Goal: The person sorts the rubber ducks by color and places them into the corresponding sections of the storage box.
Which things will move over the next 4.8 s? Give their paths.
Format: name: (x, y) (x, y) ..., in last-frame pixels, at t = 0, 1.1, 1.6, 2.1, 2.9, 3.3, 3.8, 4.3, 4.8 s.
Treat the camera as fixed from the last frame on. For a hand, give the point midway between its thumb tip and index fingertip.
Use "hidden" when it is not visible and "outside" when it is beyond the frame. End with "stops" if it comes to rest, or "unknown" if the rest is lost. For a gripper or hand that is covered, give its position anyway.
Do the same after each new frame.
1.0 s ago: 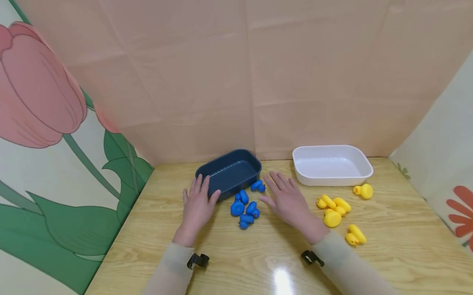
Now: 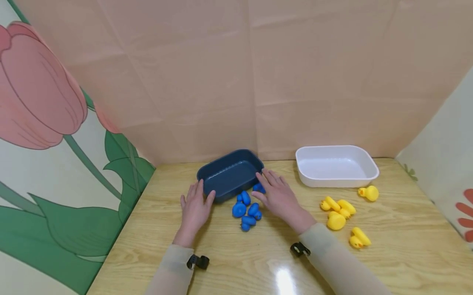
dark blue plastic tray: (231, 175) (234, 171) (237, 170) stops
left hand: (216, 186) (214, 179) (215, 173) (215, 171) (217, 171) (220, 171) (223, 173) stops
right hand: (264, 184) (266, 188) (267, 190) (267, 189) (280, 185) (294, 192) (304, 207) (307, 213) (306, 216)

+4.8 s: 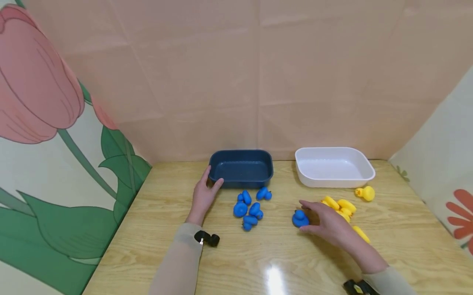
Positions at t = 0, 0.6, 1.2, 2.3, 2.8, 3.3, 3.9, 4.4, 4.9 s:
blue rubber duck: (300, 218) (300, 218) (299, 214) (276, 187) (264, 175) (260, 171) (258, 175) stops
right hand: (308, 215) (307, 218) (306, 212) (285, 186) (272, 175) (268, 170) (269, 169) (276, 174) (281, 181)

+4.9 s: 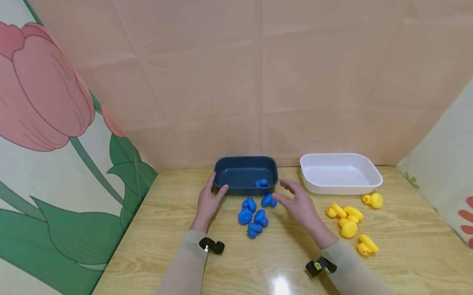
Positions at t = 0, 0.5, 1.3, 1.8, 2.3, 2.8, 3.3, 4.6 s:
blue rubber duck: (269, 201) (269, 201) (269, 201) (269, 201) (268, 201) (269, 201) (270, 203) (268, 179)
right hand: (286, 187) (286, 193) (282, 197) (281, 200) (281, 201) (281, 202) (282, 203) (281, 179)

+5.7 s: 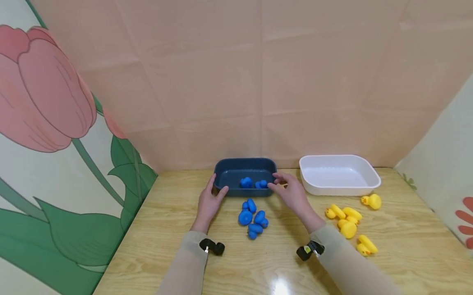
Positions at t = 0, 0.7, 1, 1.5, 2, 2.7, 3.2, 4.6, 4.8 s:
blue rubber duck: (261, 219) (261, 219) (261, 219) (261, 219) (261, 219) (260, 218) (261, 217) (267, 191) (267, 186)
right hand: (280, 180) (277, 191) (273, 200) (271, 210) (269, 213) (268, 215) (269, 216) (275, 191) (276, 185)

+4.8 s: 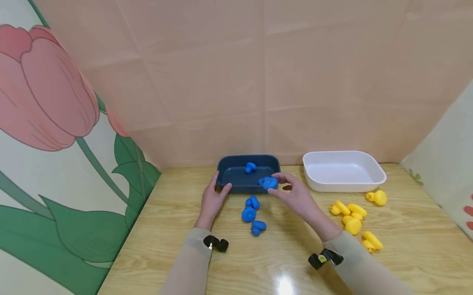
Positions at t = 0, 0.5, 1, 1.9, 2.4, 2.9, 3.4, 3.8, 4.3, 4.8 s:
blue rubber duck: (271, 184) (271, 175) (269, 171) (267, 180) stops
right hand: (279, 182) (280, 173) (278, 169) (279, 175) (279, 181) (273, 198) (270, 213) (268, 219) (267, 224) (266, 225)

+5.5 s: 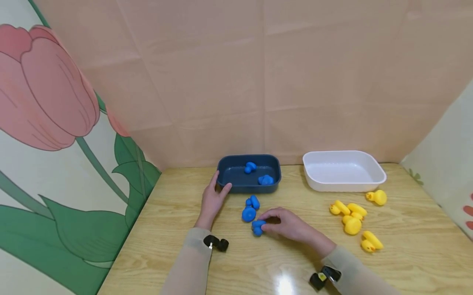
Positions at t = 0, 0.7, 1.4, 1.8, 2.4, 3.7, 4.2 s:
blue rubber duck: (259, 227) (263, 211) (271, 180) (271, 171) (270, 168) (265, 171) (265, 171)
right hand: (268, 224) (273, 208) (282, 179) (284, 170) (283, 167) (278, 178) (269, 189)

